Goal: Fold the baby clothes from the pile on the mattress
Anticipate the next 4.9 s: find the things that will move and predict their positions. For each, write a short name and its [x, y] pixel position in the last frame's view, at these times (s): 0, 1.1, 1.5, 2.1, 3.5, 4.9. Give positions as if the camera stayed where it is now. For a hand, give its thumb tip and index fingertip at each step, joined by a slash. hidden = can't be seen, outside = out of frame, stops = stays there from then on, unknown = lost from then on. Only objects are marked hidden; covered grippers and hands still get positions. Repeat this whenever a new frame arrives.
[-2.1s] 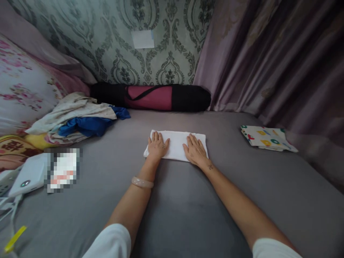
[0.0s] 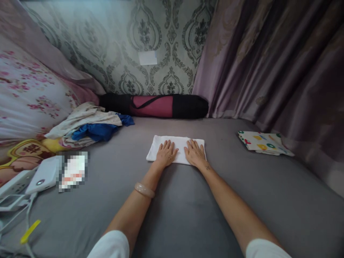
left hand: [177, 150]/[173, 143] [167, 149]/[163, 143] [161, 146]/[160, 139] [158, 148]/[159, 144] [146, 142]/[148, 138] [176, 152]/[177, 148]

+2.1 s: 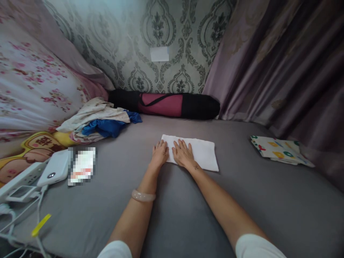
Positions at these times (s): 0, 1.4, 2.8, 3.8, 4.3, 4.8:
plain white baby garment: [189, 153] [189, 153] [189, 153] [188, 151] [188, 151] [175, 150]
left hand: [166, 148]/[167, 144] [154, 141]/[156, 137] [184, 154]/[185, 149] [189, 146]/[187, 141] [189, 147]/[188, 141] [167, 141]/[169, 139]
right hand: [173, 148]/[174, 142] [160, 147]/[162, 140] [213, 152]/[213, 157] [207, 150]/[207, 149] [203, 145]/[204, 140] [177, 139]/[178, 134]

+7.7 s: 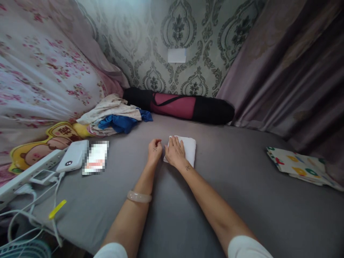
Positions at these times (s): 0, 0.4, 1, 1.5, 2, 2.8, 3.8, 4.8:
plain white baby garment: [181, 151] [181, 151] [182, 152] [183, 152] [183, 151] [183, 151] [197, 142] [199, 156]
left hand: [159, 143]/[162, 141] [158, 144]/[160, 141] [172, 148]/[166, 152] [172, 149]/[167, 148] [173, 150]/[169, 154] [174, 147]/[172, 151] [189, 150]/[191, 148] [187, 154]/[187, 149]
right hand: [166, 146]/[171, 139] [162, 149]/[167, 143] [194, 152]/[188, 145] [193, 155]/[186, 149] [193, 158]/[186, 149] [193, 158]/[185, 150] [201, 140]/[189, 142] [204, 155]/[204, 146]

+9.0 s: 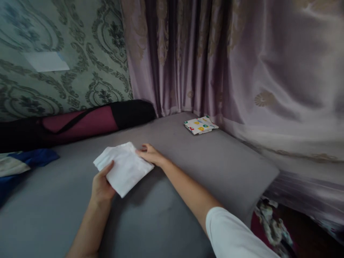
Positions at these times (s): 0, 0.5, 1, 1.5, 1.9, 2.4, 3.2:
plain white baby garment: [124, 168] [137, 167] [167, 163] [207, 148] [211, 150] [217, 145] [219, 143]
right hand: [137, 150]/[137, 148] [146, 157]/[142, 161] [173, 159]/[171, 154] [212, 146]/[210, 139] [216, 146]/[215, 138] [223, 141]/[220, 136] [227, 140]/[222, 139]

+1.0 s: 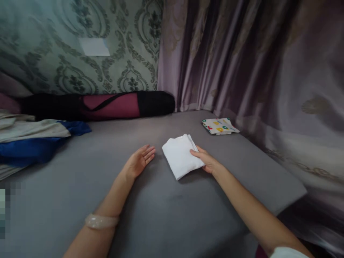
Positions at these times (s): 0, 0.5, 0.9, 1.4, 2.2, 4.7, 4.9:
plain white baby garment: [183, 156] [226, 149] [229, 151] [237, 148] [240, 147] hidden hidden
left hand: [148, 149]/[149, 146] [147, 153]/[149, 148] [146, 153]/[150, 149] [146, 154]/[149, 149] [146, 154]/[149, 149] [153, 153]/[151, 154] unknown
right hand: [189, 152]/[187, 148] [232, 148]/[230, 141] [235, 149]/[235, 141] [244, 145]/[241, 140] [247, 146]/[242, 144] [171, 146]/[167, 138] [161, 153]/[159, 146]

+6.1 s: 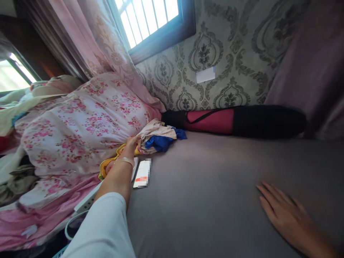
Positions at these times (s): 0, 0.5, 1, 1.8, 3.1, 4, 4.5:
cream patterned baby shirt: [156, 131] [164, 126] [206, 166] [260, 189] [310, 221] [277, 209] [272, 174]
left hand: [146, 133]/[142, 135] [158, 112]/[154, 111] [207, 122]/[203, 122] [275, 155]/[275, 146] [286, 180]/[281, 173] [237, 180]/[225, 178] [225, 134]/[220, 136]
right hand: [262, 203]/[253, 184] [259, 201]/[251, 186] [266, 200]/[254, 187] [291, 196]/[297, 195] outside outside outside/[343, 141]

